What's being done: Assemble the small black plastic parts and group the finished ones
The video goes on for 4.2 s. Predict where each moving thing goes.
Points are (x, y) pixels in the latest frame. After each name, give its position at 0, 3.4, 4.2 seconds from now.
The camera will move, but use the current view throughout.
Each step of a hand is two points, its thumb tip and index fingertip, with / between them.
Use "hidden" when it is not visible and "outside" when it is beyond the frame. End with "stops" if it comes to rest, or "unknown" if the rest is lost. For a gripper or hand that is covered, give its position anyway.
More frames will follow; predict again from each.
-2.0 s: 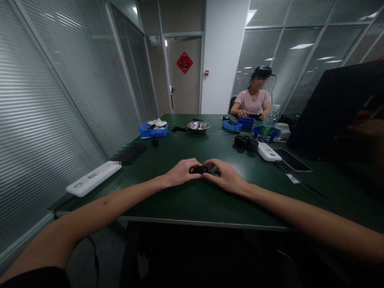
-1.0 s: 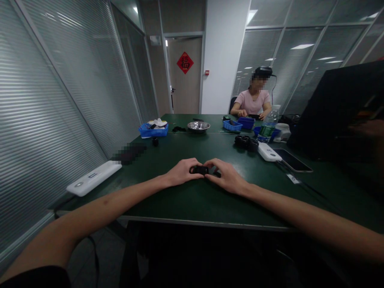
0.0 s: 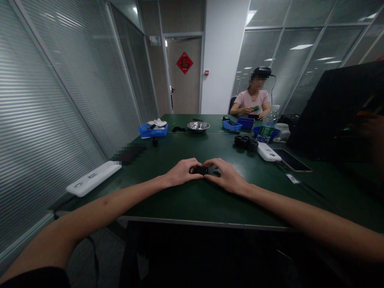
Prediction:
small round black plastic part: (202, 170) (195, 168) (198, 168)
left hand: (204, 177)/(204, 170) (184, 145)/(192, 136) (199, 174)/(201, 169)

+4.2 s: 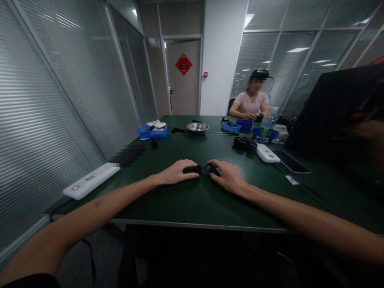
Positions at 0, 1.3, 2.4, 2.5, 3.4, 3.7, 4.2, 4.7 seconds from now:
small round black plastic part: (197, 170) (199, 171) (199, 166) (195, 161) (176, 146) (176, 144) (176, 145) (172, 143)
left hand: (198, 176)/(201, 170) (199, 177)/(204, 159) (196, 186)/(206, 180) (194, 180)/(202, 173) (185, 159)/(189, 153) (178, 143)/(174, 134) (182, 147)/(179, 147) (174, 141)/(174, 138)
right hand: (211, 174)/(207, 165) (208, 179)/(194, 166) (213, 171)/(204, 163) (213, 171)/(203, 163) (211, 173)/(202, 169) (211, 174)/(202, 171) (211, 175)/(202, 173) (210, 176)/(201, 174)

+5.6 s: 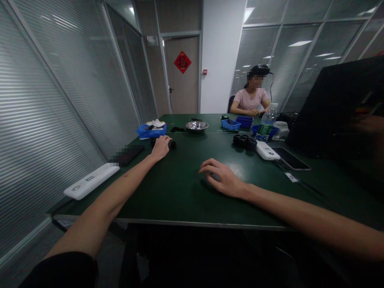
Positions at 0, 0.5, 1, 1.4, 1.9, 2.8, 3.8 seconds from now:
small round black plastic part: (252, 144) (252, 144) (252, 144) (252, 144) (252, 144) (253, 143) (213, 161)
left hand: (167, 145)/(173, 140) (168, 148)/(171, 140) (168, 145)/(171, 142) (177, 141)/(176, 138) (177, 144)/(176, 140) (165, 140)/(163, 140) (164, 141)/(162, 136)
right hand: (208, 176)/(200, 174) (209, 176)/(200, 175) (208, 176)/(200, 175) (208, 177)/(200, 176) (215, 164)/(208, 162) (250, 145)/(253, 144) (215, 164)/(212, 162)

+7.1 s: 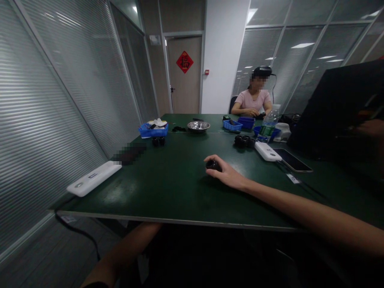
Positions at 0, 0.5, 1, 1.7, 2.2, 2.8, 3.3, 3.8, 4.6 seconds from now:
right hand: (207, 170)/(207, 164) (207, 169)/(208, 162) (210, 165)/(208, 162) (212, 159)/(207, 156) (215, 157)/(209, 154) (213, 164)/(208, 154) (212, 165)/(209, 158) (212, 168)/(209, 162) (211, 171)/(208, 165)

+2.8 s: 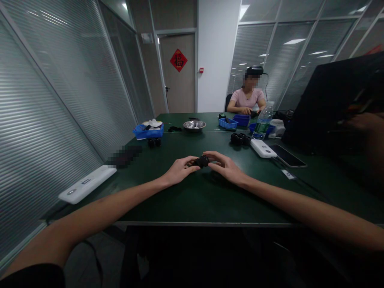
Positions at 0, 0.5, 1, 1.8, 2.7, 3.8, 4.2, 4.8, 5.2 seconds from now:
right hand: (209, 164)/(204, 154) (208, 165)/(205, 157) (209, 168)/(206, 161) (208, 171)/(205, 165) stops

